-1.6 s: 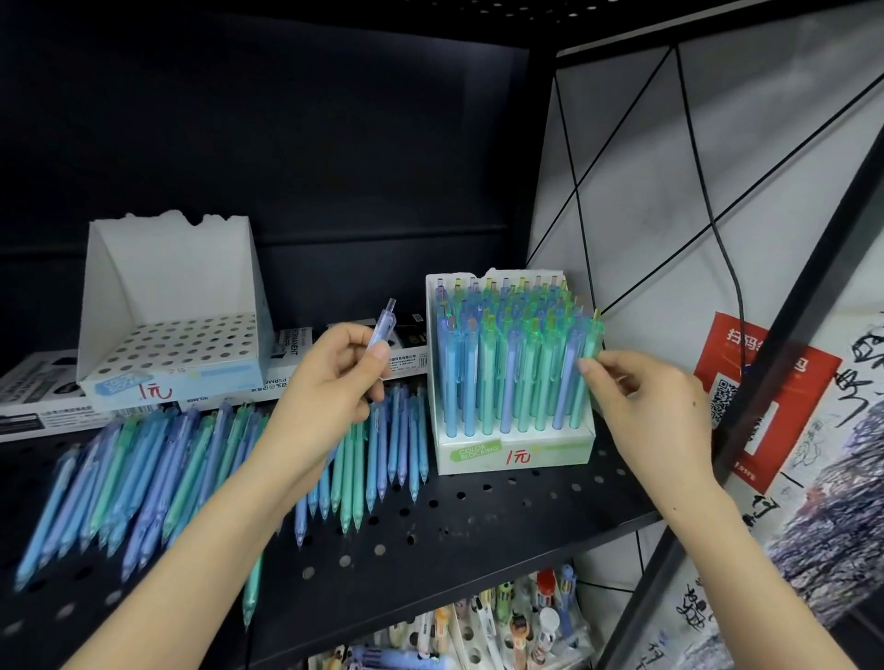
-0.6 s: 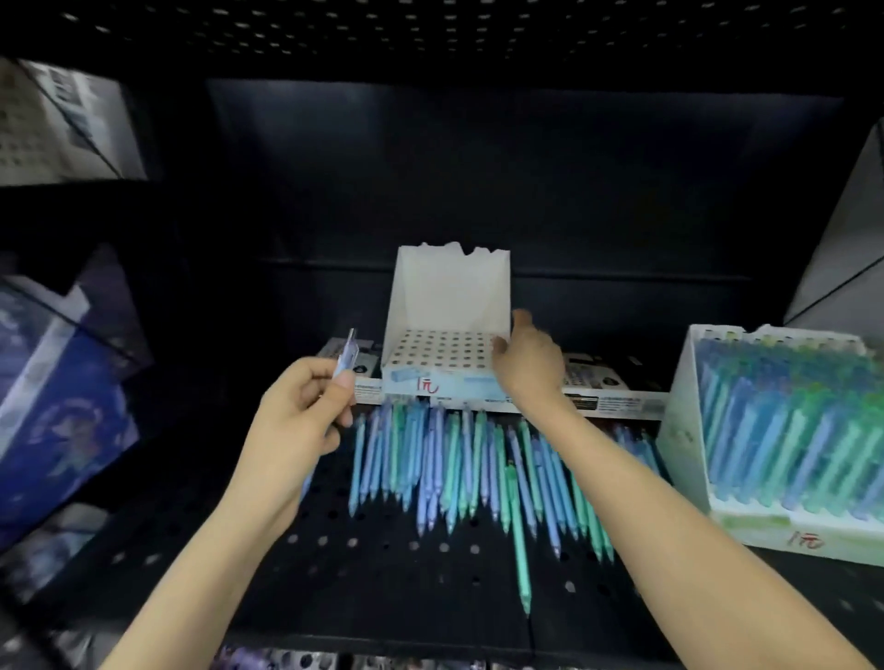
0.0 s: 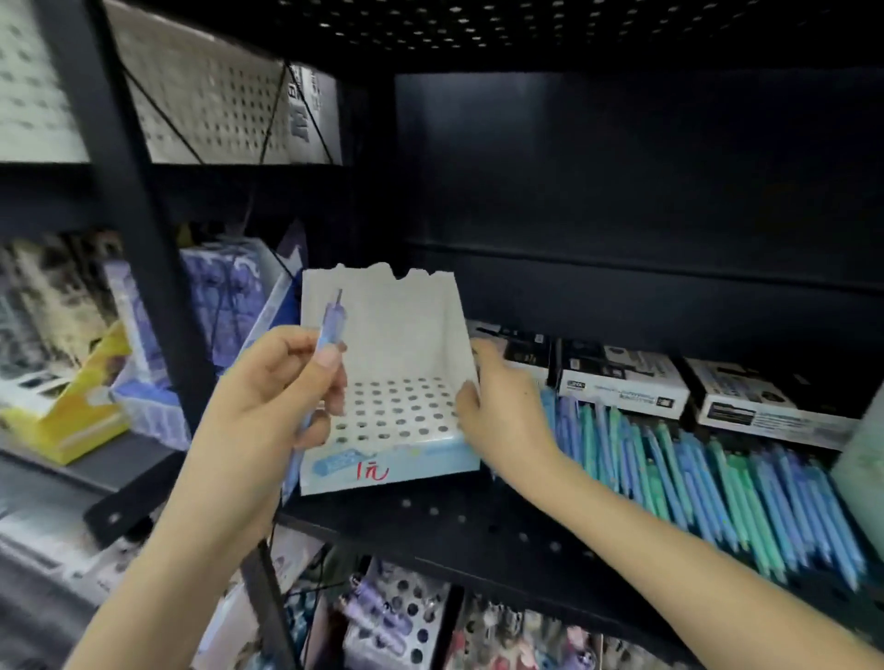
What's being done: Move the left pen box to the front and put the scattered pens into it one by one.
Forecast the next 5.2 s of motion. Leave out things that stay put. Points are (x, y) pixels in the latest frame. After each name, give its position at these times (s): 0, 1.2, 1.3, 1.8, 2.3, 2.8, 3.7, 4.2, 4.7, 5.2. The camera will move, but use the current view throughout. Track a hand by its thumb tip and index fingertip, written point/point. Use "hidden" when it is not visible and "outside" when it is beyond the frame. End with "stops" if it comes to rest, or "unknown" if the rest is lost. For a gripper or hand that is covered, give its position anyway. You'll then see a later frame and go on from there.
white pen box with blue front: (389, 384) (377, 428) (382, 427) (396, 410) (401, 392) stops
purple pen: (315, 387) (352, 356) (342, 358) (335, 356) (344, 349) stops
pile of blue, green and purple pens: (691, 483) (691, 483) (691, 483) (691, 483) (691, 483) (651, 470) (626, 462) (632, 459) (624, 458) (651, 459)
left hand: (336, 350)/(351, 362) (368, 460)/(291, 345) (379, 469)/(304, 347) (388, 457)/(327, 337) (382, 399)/(343, 321) (635, 430)/(600, 374) (600, 423)/(555, 384) (648, 444)/(590, 390) (653, 451)/(620, 399) (623, 434)/(617, 394)
right hand: (470, 377)/(457, 341) (380, 298)/(374, 317) (362, 302)/(361, 322) (337, 313)/(351, 343) (532, 359)/(524, 366) (752, 480)/(766, 442) (693, 473)/(729, 416) (667, 456)/(686, 419) (674, 446)/(681, 416) (680, 538)/(646, 507)

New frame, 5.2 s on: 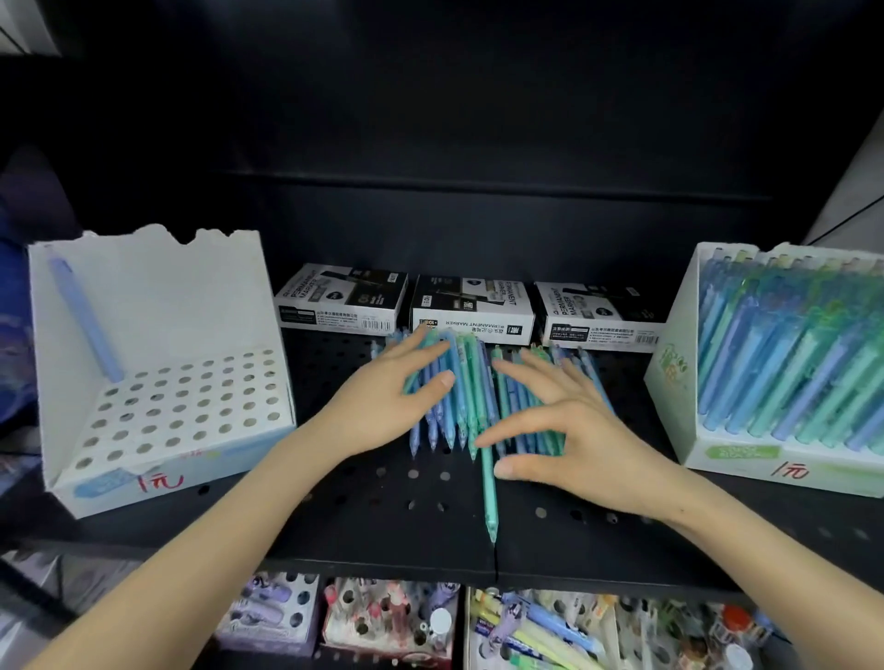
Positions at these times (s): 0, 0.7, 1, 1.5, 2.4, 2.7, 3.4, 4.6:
green pen: (489, 483) (459, 531) (481, 366) (461, 376) (481, 320) (515, 327) (448, 304) outside
green pen: hidden hidden hidden hidden (539, 369) (530, 331) (464, 297) (38, 302)
blue pen: hidden hidden hidden hidden hidden hidden (593, 391) (151, 287)
blue pen: hidden hidden hidden hidden hidden hidden (587, 372) (44, 268)
left hand: (454, 371)/(454, 329) (420, 388)/(414, 351) (416, 403)/(411, 368) (461, 373)/(450, 383) (499, 323)/(491, 351) (527, 339)/(534, 359) (469, 309)/(486, 304) (30, 332)/(30, 364)
right hand: (489, 471)/(464, 445) (457, 512)/(435, 514) (480, 366)/(460, 359) (470, 380)/(466, 354) (518, 357)/(525, 363) (537, 312)/(532, 327) (562, 368)/(584, 387) (152, 267)/(146, 287)

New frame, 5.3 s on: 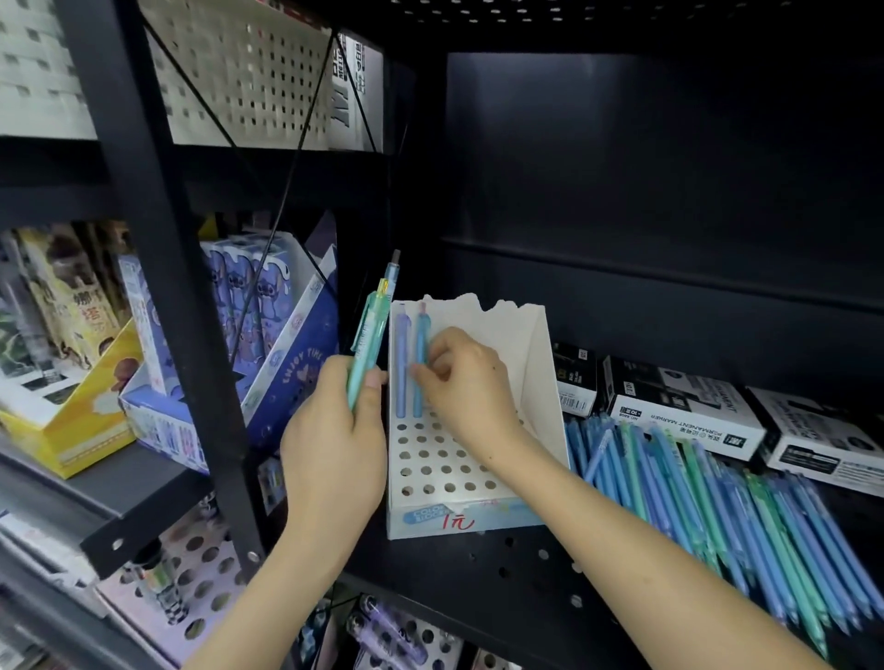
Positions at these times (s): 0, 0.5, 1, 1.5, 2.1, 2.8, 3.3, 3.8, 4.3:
green pen: (363, 345) (434, 344) (371, 330) (391, 330) (372, 320) (380, 349) (381, 340) (531, 327) (486, 360)
green pen: (373, 338) (447, 335) (393, 326) (421, 330) (518, 325) (459, 360) stops
blue pen: (385, 297) (474, 321) (470, 339) (441, 366) (440, 359) stops
left hand: (372, 366)/(379, 373) (446, 371)/(465, 384) (383, 347)/(392, 338) (398, 352)/(415, 362) (383, 337)/(400, 342) (399, 377)/(400, 336) (396, 356)/(407, 330) (421, 362)/(406, 309) (414, 380)/(395, 314)
right hand: (415, 361)/(426, 360) (464, 322)/(447, 348) (462, 319)/(467, 339) (435, 365)/(443, 362) (530, 281)/(539, 301) (448, 331)/(468, 346) (450, 347)/(464, 346) (558, 277)/(554, 301) (482, 321)/(495, 340)

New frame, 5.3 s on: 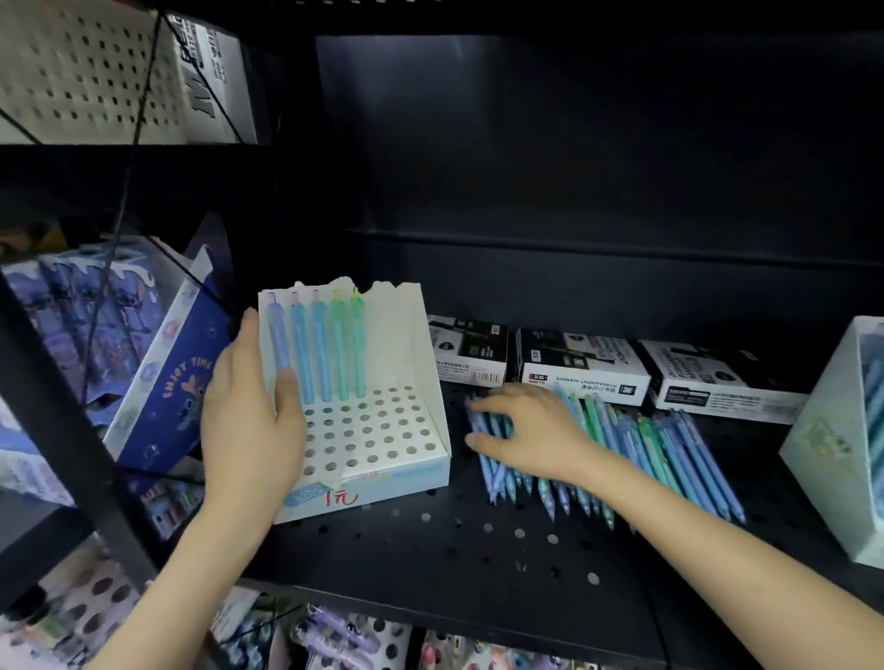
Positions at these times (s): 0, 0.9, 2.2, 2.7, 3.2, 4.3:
green pen: hidden hidden (680, 487) (601, 371) (385, 321) hidden
blue pen: hidden hidden (520, 400) (369, 362) (268, 368) (349, 332)
purple pen: hidden hidden (510, 407) (352, 379) (247, 378) (321, 349)
blue pen: hidden hidden (497, 400) (336, 380) (233, 387) (298, 351)
left hand: (283, 368)/(257, 304) (577, 436)/(521, 375) (531, 379)/(535, 379) (373, 355)/(383, 346) (267, 356)/(277, 354) (327, 363)/(340, 348)
right hand: (461, 430)/(461, 394) (618, 434)/(649, 402) (627, 435)/(632, 419) (595, 315)/(589, 325) (400, 279)/(406, 288) (347, 304)/(338, 326)

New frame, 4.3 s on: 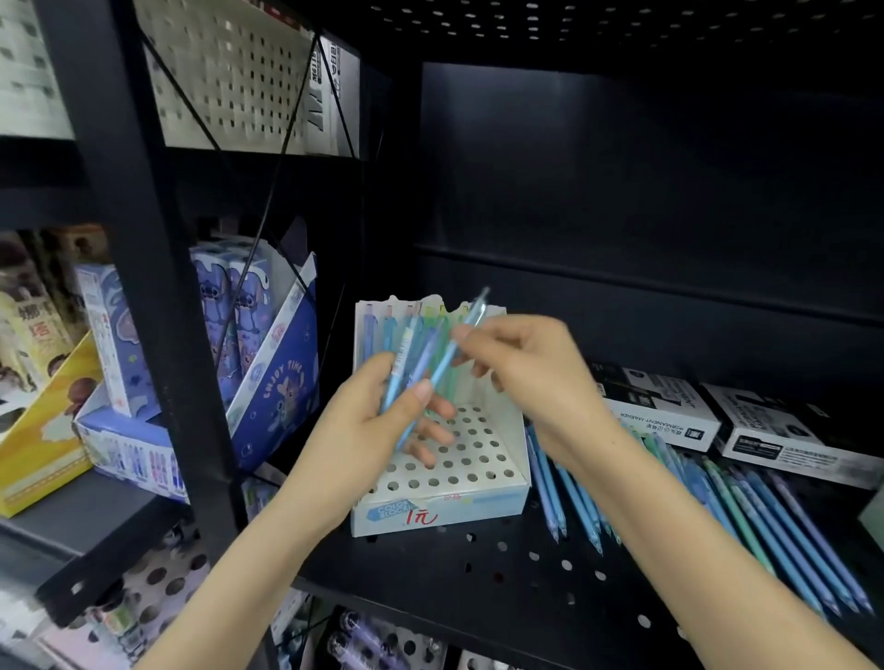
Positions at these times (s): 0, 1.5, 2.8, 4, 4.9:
blue pen: (449, 352) (501, 370) stops
purple pen: (421, 366) (378, 339) (529, 366) (519, 367) (519, 367)
blue pen: (399, 366) (361, 343) (419, 343) (460, 385) (416, 368)
left hand: (428, 381)/(438, 367) (386, 353)/(388, 346) (429, 346)/(437, 340) (471, 387)/(474, 372) (409, 416)/(388, 340)
right hand: (454, 325)/(443, 345) (499, 347)/(510, 342) (555, 310)/(541, 309) (489, 346)/(483, 345) (415, 311)/(429, 327)

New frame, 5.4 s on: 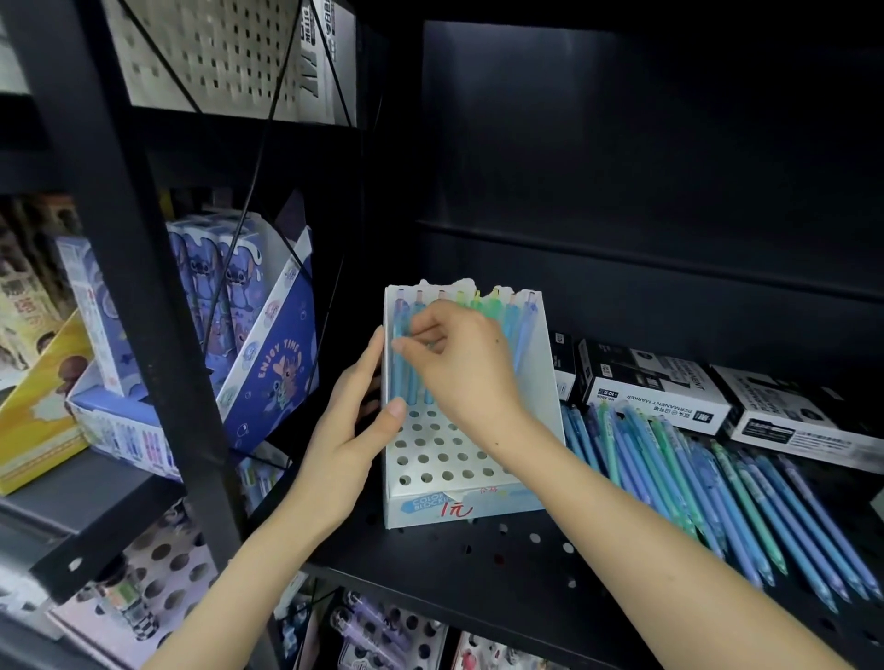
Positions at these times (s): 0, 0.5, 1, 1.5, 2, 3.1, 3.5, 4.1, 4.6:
pile of blue, green and purple pens: (711, 490) (711, 490) (742, 503) (709, 502) (693, 496) stops
bunch of green and purple pens: hidden hidden hidden (606, 483) (623, 486) (540, 418) (323, 392) (307, 388) (313, 380)
blue pen: hidden hidden hidden (799, 533) (830, 539) (629, 440) (407, 388) (387, 390) (393, 392)
purple pen: hidden hidden hidden (817, 550) (853, 554) (659, 464) (518, 342) (438, 334) (422, 352)
left hand: (409, 400)/(384, 326) (435, 381)/(415, 333) (682, 446)/(639, 387) (665, 473)/(601, 421) (654, 469)/(645, 464) (616, 347)/(581, 369) (391, 307)/(373, 338) (371, 310)/(359, 331) (383, 313)/(373, 328)
right hand: (397, 332)/(403, 325) (654, 406)/(655, 408) (756, 498)/(794, 470) (762, 504)/(782, 496) (788, 500)/(821, 512) (612, 417)/(593, 426) (518, 308)/(507, 312) (440, 313)/(435, 303) (424, 336)/(426, 330)

